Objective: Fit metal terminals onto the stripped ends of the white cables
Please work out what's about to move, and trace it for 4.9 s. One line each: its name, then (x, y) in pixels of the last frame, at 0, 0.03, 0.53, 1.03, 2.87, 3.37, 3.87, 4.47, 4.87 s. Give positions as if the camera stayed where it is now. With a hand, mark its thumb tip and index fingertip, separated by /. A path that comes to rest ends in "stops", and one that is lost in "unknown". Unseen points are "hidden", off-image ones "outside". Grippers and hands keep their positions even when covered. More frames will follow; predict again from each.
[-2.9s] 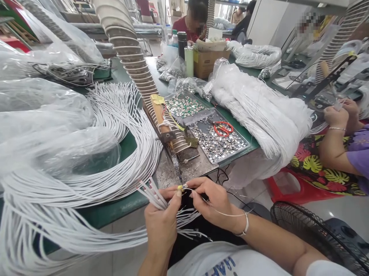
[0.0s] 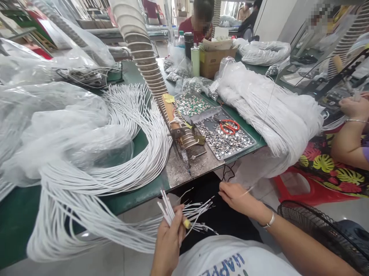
bunch of white cables: (168, 213) (170, 214) (186, 238) (186, 223) hidden hidden hidden (180, 207) (178, 208)
thin solder wire: (244, 193) (247, 196) (238, 221) (240, 210) (246, 142) (237, 139) (246, 175) (234, 203) (235, 204)
small metal terminal: hidden hidden hidden hidden hidden hidden (212, 171) (200, 204) (200, 206)
left hand: (180, 209)/(185, 208) (182, 211)/(186, 210) (198, 239)/(203, 244) (197, 221)/(199, 230) unknown
right hand: (219, 192)/(220, 196) (222, 192)/(221, 195) (198, 235)/(198, 232) (204, 223)/(207, 221) (232, 132)/(230, 134) (220, 132)/(215, 131) (215, 171)/(212, 172) (201, 206)/(199, 204) (203, 208)/(202, 207)

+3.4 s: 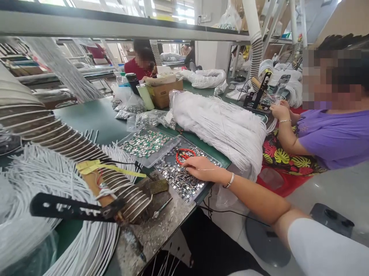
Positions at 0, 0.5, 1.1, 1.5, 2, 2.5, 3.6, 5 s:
thin solder wire: (206, 169) (223, 223) (222, 267) (225, 268) outside (222, 260) (212, 263) outside
small metal terminal: hidden (184, 235) outside outside outside outside outside (164, 266)
right hand: (187, 169)/(182, 169) (187, 234)/(185, 236) outside outside outside outside/(171, 248) outside outside

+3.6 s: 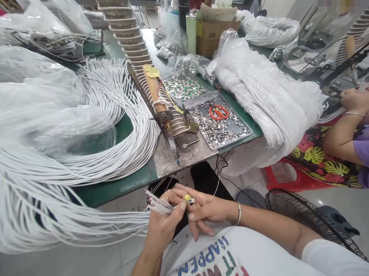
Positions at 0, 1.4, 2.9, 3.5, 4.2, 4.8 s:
bunch of white cables: (162, 207) (154, 184) (153, 181) (160, 181) (158, 182) (153, 170)
thin solder wire: (217, 189) (217, 199) (214, 193) (223, 197) (220, 197) (213, 191)
small metal terminal: (191, 201) (184, 173) (181, 170) (184, 179) (184, 177) (181, 168)
left hand: (184, 201)/(182, 209) (176, 177)/(173, 185) (175, 174)/(173, 180) (182, 180)/(177, 189) (181, 180)/(176, 189) (178, 169)/(173, 175)
right hand: (194, 220)/(174, 189) (192, 179)/(192, 181) (188, 177)/(188, 178) (191, 182)/(189, 184) (191, 181)/(189, 181) (187, 173)/(186, 173)

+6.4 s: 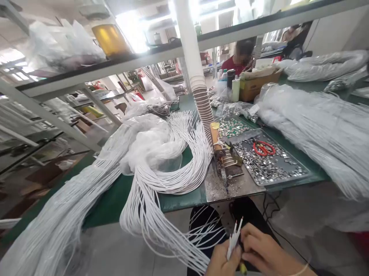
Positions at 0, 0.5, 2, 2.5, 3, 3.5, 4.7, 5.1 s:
bunch of white cables: (233, 242) (203, 236) (218, 224) (217, 223) (216, 221) (214, 219) (208, 219) (209, 202)
thin solder wire: (297, 272) (301, 245) (269, 243) (289, 186) (285, 164) (282, 226) (280, 248) (272, 237)
small metal terminal: hidden hidden hidden hidden hidden (242, 218) (232, 215) (231, 196)
left hand: (239, 245)/(242, 251) (210, 234)/(214, 249) (232, 225)/(233, 236) unknown
right hand: (245, 251)/(251, 257) (261, 238)/(250, 229) (237, 229)/(237, 232) (262, 165)/(257, 165) (260, 153)/(260, 156) (246, 220)/(243, 219) (248, 222)/(237, 211) (242, 209)/(240, 210)

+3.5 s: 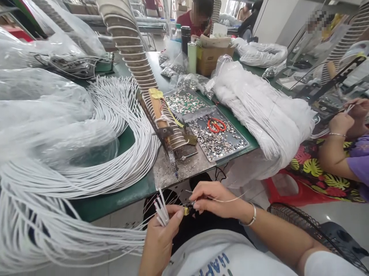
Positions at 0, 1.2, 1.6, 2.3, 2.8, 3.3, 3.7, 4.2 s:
bunch of white cables: (163, 214) (154, 218) (155, 198) (153, 189) (155, 193) (155, 191) (153, 190) (155, 196)
thin solder wire: (227, 201) (224, 225) (218, 216) (215, 207) (216, 210) (215, 206) stops
small metal terminal: (191, 205) (182, 205) (181, 185) (179, 179) (180, 183) (180, 181) (179, 179) (180, 183)
left hand: (181, 210)/(180, 212) (175, 208)/(173, 216) (175, 191)/(174, 198) (173, 182)/(172, 188) (174, 188)/(173, 194) (174, 184)/(173, 190) (174, 183)/(172, 188) (175, 187)/(173, 192)
right hand: (195, 207)/(193, 205) (197, 208)/(185, 201) (191, 197)/(189, 199) (188, 187)/(188, 190) (189, 193)/(189, 195) (188, 188)/(188, 190) (187, 185)/(187, 188) (188, 189)/(187, 192)

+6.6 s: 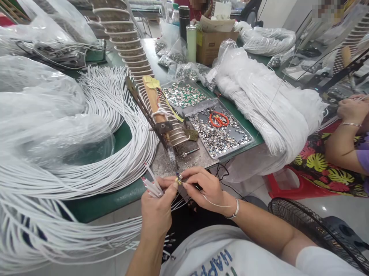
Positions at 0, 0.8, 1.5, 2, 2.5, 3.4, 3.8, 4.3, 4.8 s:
bunch of white cables: (154, 187) (170, 214) (172, 215) hidden hidden (164, 216) (162, 219) (153, 205) (153, 194)
thin solder wire: (214, 204) (224, 223) (218, 226) (234, 176) (230, 144) (222, 218) (223, 221) (224, 222) (219, 220)
small metal terminal: (180, 180) (185, 210) hidden hidden hidden hidden hidden hidden hidden
small metal terminal: hidden hidden hidden hidden hidden (190, 213) (189, 211) (182, 193) (182, 183)
left hand: (176, 183)/(174, 189) (186, 213)/(177, 203) (186, 215)/(187, 222) unknown
right hand: (188, 186)/(187, 189) (197, 211)/(190, 213) (189, 213)/(191, 217) (212, 157)/(208, 158) (211, 135)/(210, 137) (191, 218)/(193, 215) (191, 217)/(192, 215) (196, 201)/(192, 201) (193, 195)/(191, 199)

